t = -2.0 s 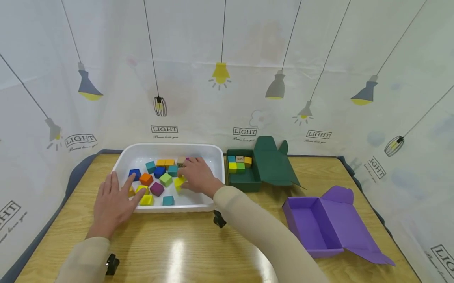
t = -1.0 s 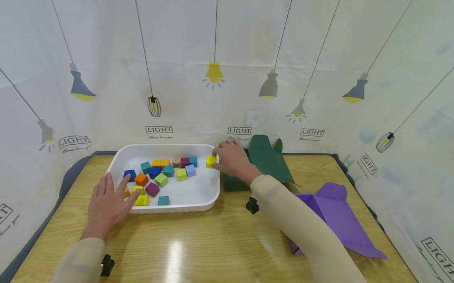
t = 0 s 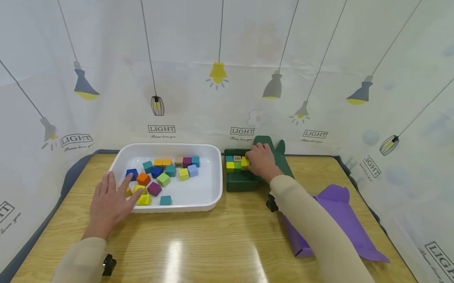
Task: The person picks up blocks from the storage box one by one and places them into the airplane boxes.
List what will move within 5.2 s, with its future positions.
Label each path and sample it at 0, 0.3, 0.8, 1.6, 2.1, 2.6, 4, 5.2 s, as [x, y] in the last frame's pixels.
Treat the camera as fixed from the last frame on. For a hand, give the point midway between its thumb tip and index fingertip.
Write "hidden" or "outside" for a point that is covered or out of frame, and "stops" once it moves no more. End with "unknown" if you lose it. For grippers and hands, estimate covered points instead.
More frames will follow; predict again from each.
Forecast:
light blue cube: [193, 170] [193, 170] [193, 170] [193, 170] [193, 170] [193, 170] [193, 174] [209, 159]
right hand: [246, 162] [248, 161] [251, 161] [248, 161] [232, 158] [204, 165] [196, 172] [210, 158]

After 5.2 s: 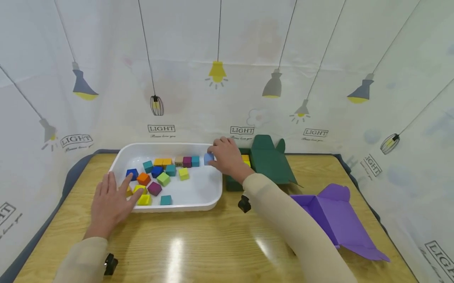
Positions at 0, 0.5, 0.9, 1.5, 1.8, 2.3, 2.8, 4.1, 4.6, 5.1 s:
light blue cube: [209, 159] [229, 154] [238, 156] [235, 167] [233, 170] stops
right hand: [210, 158] [230, 154] [238, 157] [235, 168] [233, 170] [231, 171] [232, 171] [190, 174] [186, 176] [187, 178]

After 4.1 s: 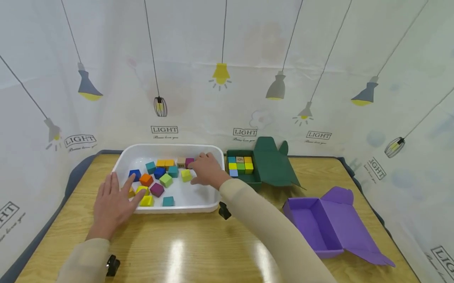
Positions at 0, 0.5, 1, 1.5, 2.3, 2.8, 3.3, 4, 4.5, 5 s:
yellow-green cube: [186, 175] [186, 176] [187, 182] [192, 176] [217, 163] [230, 155] [245, 161] [242, 172] stops
right hand: [192, 175] [189, 178] [189, 180] [195, 175] [219, 163] [231, 155] [244, 161] [243, 172] stops

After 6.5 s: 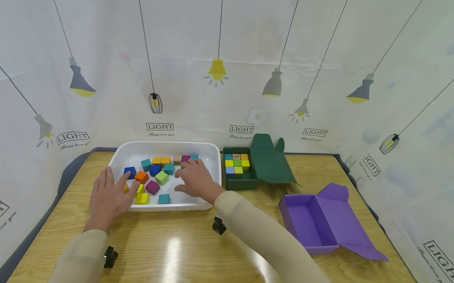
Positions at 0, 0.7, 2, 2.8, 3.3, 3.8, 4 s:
teal cube: [164, 199] [163, 199] [177, 181] [234, 155] [245, 162] [245, 167] [246, 169]
right hand: [179, 182] [167, 195] [182, 179] [235, 154] [247, 161] [246, 166] [247, 167]

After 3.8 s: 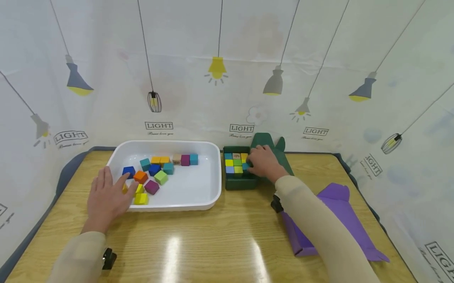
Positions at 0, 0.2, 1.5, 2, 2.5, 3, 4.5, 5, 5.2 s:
teal cube: [194, 159] [194, 159] [194, 159] [194, 159] [194, 159] [194, 159] [196, 173] [203, 167] [209, 163]
white plastic tray: [165, 175] [165, 175] [165, 175] [165, 180] [166, 189] stops
right hand: [247, 166] [247, 166] [245, 163] [236, 160] [217, 160] [202, 165] [201, 170] [205, 163] [211, 159]

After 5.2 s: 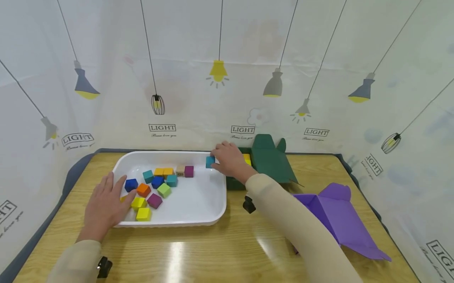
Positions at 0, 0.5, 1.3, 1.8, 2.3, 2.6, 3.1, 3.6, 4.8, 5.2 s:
teal cube: [210, 162] [231, 152] [236, 170] [233, 173] stops
right hand: [213, 160] [233, 152] [238, 169] [235, 173] [234, 174] [234, 174] [232, 167] [210, 166] [191, 174] [193, 175]

